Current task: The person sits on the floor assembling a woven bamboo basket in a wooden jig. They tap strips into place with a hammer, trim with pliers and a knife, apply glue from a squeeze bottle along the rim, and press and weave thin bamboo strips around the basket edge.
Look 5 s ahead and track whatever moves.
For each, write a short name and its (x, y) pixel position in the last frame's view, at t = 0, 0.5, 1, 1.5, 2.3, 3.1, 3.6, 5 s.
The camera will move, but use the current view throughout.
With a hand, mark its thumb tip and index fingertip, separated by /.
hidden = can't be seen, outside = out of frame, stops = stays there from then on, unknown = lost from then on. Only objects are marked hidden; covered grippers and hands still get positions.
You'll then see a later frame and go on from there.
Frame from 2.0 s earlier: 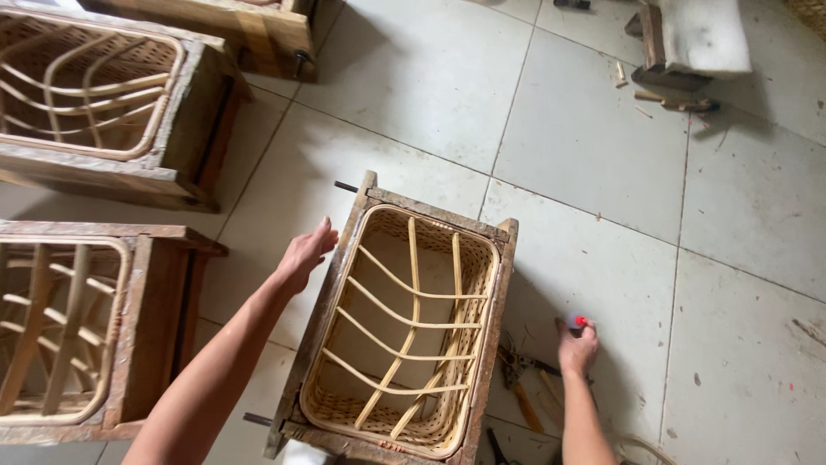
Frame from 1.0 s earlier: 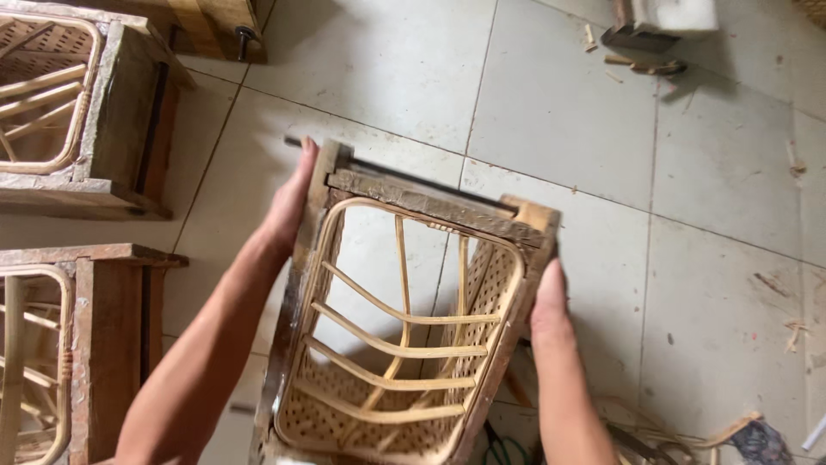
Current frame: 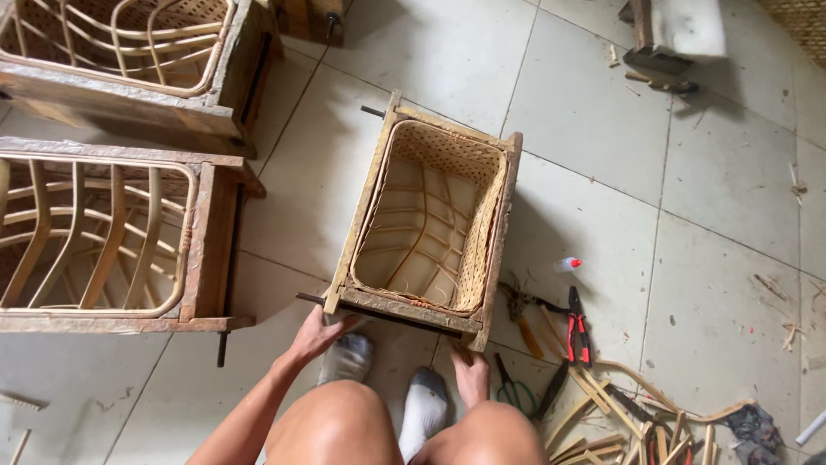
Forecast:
wooden jig with woven bamboo basket: (426, 220) (430, 218) (419, 221) (428, 233) (427, 230) (427, 233) stops
knife with long wooden handle: (547, 398) (547, 398) (530, 414) (571, 422) (548, 418) (535, 436) (546, 411) (537, 411)
left hand: (358, 315)/(345, 296) (310, 342)/(314, 346) (430, 337)/(432, 296) (425, 348)/(424, 323) (426, 343)/(442, 311) (438, 345)/(453, 323) (441, 350)/(460, 325) (427, 336)/(442, 308)
right hand: (451, 342)/(455, 337) (448, 416)/(454, 403) (549, 401)/(559, 401) (541, 399)/(554, 389) (500, 373)/(489, 343) (496, 383)/(487, 344) (515, 374)/(512, 345) (498, 364)/(495, 372)

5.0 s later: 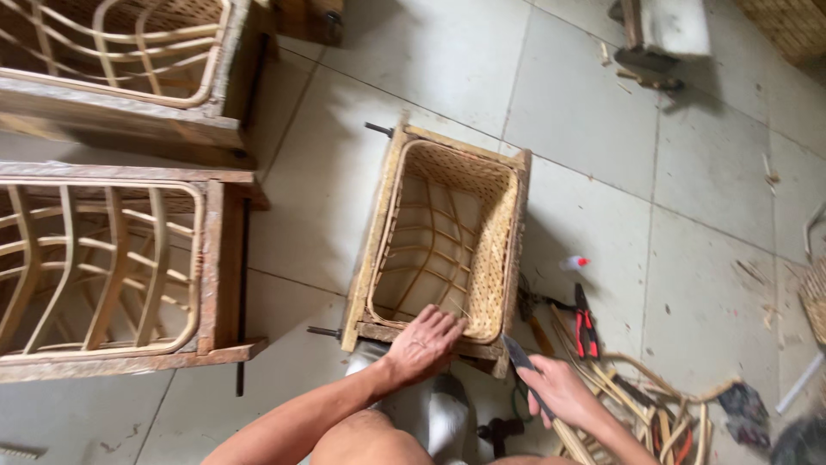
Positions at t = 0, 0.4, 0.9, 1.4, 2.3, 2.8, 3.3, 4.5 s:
wooden jig with woven bamboo basket: (441, 245) (440, 236) (437, 241) (445, 238) (441, 232) (436, 229) (434, 228) (440, 252)
knife with long wooden handle: (549, 407) (562, 409) (558, 408) (580, 406) (430, 403) (490, 271) (440, 179) (542, 144)
left hand: (448, 346)/(462, 318) (438, 353)/(451, 333) (439, 354)/(455, 332) (422, 337)/(428, 298) (378, 312)/(358, 274) (388, 300)/(375, 261) (384, 295)/(382, 259) (402, 218)/(367, 182)
right hand: (522, 371)/(517, 378) (522, 362)/(525, 375) (516, 355)/(523, 368) (541, 365)/(534, 348) (390, 369)/(392, 332) (459, 275)/(429, 259) (408, 218)/(417, 208) (499, 133)/(494, 131)

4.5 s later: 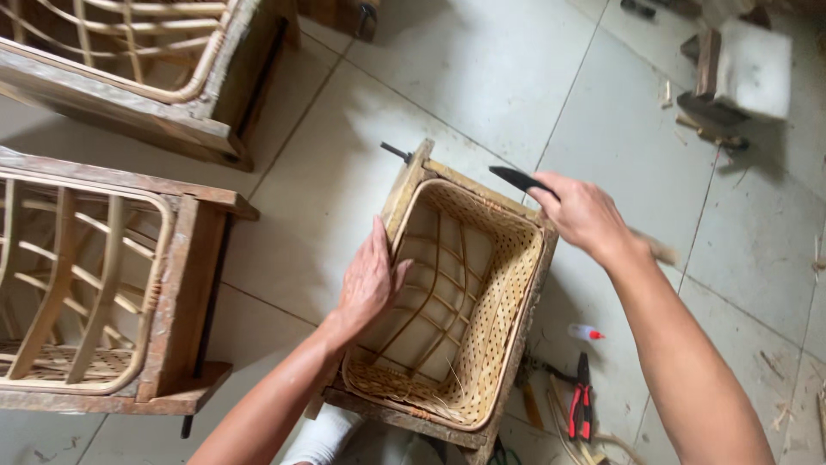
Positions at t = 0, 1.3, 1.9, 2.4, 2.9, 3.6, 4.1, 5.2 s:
wooden jig with woven bamboo basket: (439, 307) (441, 304) (444, 295) (428, 304) (433, 302) (439, 295) (441, 292) (436, 283)
knife with long wooden handle: (581, 214) (527, 167) (630, 260) (628, 251) (630, 245) (557, 184) (590, 177) outside
left hand: (404, 260)/(372, 215) (387, 245)/(378, 198) (445, 237)/(435, 180) (481, 201)/(482, 189) (487, 215)/(492, 179) (384, 281)/(362, 235) (380, 279)/(361, 239) (418, 428)/(430, 400)
right hand: (533, 192)/(527, 185) (482, 178)/(484, 181) (576, 237)/(580, 244) (572, 240)/(573, 243) (579, 236)/(579, 239) (496, 187)/(501, 191) (525, 190)/(523, 188) outside/(578, 454)

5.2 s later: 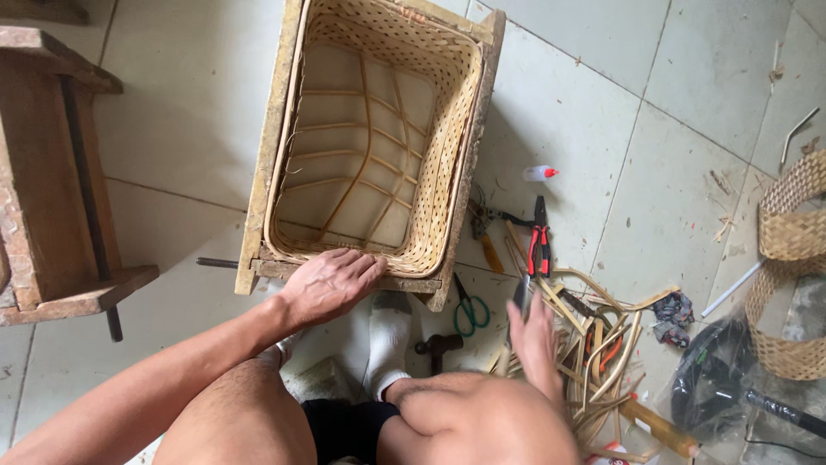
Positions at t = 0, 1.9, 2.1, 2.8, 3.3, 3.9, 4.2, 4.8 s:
long thin bamboo strip: hidden hidden hidden hidden outside (54, 429) (288, 261) (347, 345)
left hand: (371, 287)/(379, 259) outside outside outside outside (168, 308)/(119, 290) (128, 425)/(166, 404) outside

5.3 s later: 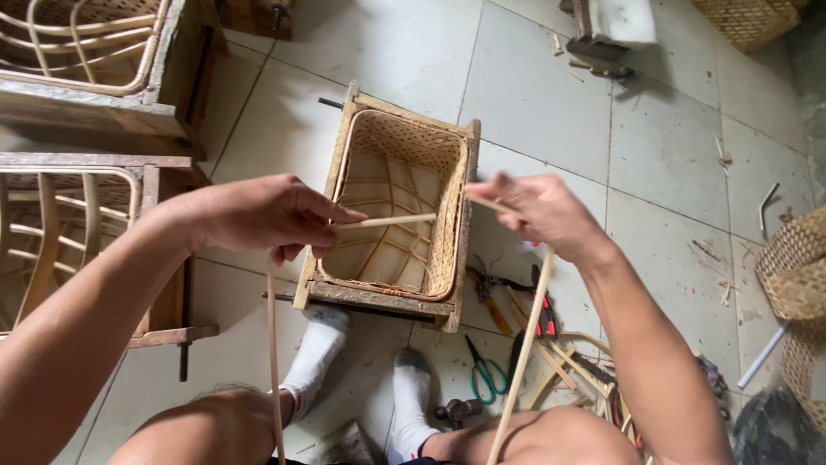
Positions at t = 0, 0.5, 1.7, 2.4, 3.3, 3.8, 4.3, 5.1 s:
long thin bamboo strip: (506, 420) (376, 437) (383, 291) (382, 301) (385, 317) (370, 310) (372, 311) (383, 322)
left hand: (331, 231)/(354, 209) (264, 264)/(265, 240) (330, 190)/(339, 149) (366, 283)/(337, 285) (376, 306)/(350, 311) (438, 329)/(433, 327) (439, 335)/(438, 329) (416, 142)/(409, 141)
right hand: (505, 177)/(481, 189) (535, 290)/(546, 256) (445, 204)/(454, 175) (450, 215)/(463, 189) (449, 225)/(460, 199) stops

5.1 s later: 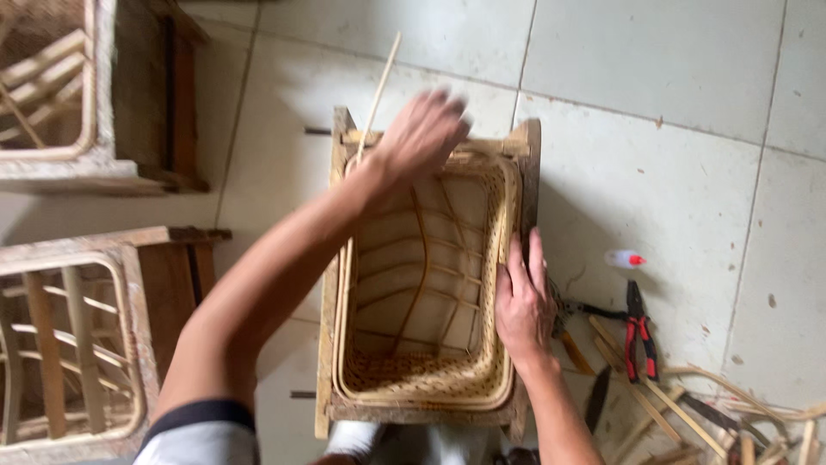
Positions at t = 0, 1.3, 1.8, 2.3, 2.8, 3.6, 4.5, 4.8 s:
left hand: (457, 135)/(448, 134) (457, 160)/(475, 117) (486, 165)/(482, 112) (488, 170)/(479, 113) (363, 196)/(350, 142) (347, 223)/(341, 163) (364, 174)/(323, 133) (362, 174)/(325, 132)
right hand: (503, 270)/(517, 234) (510, 206)/(551, 165) (512, 182)/(540, 152) (505, 184)/(539, 158) (358, 402)/(358, 386) (400, 132)/(412, 124) (400, 159)/(398, 148) (389, 154)/(383, 148)

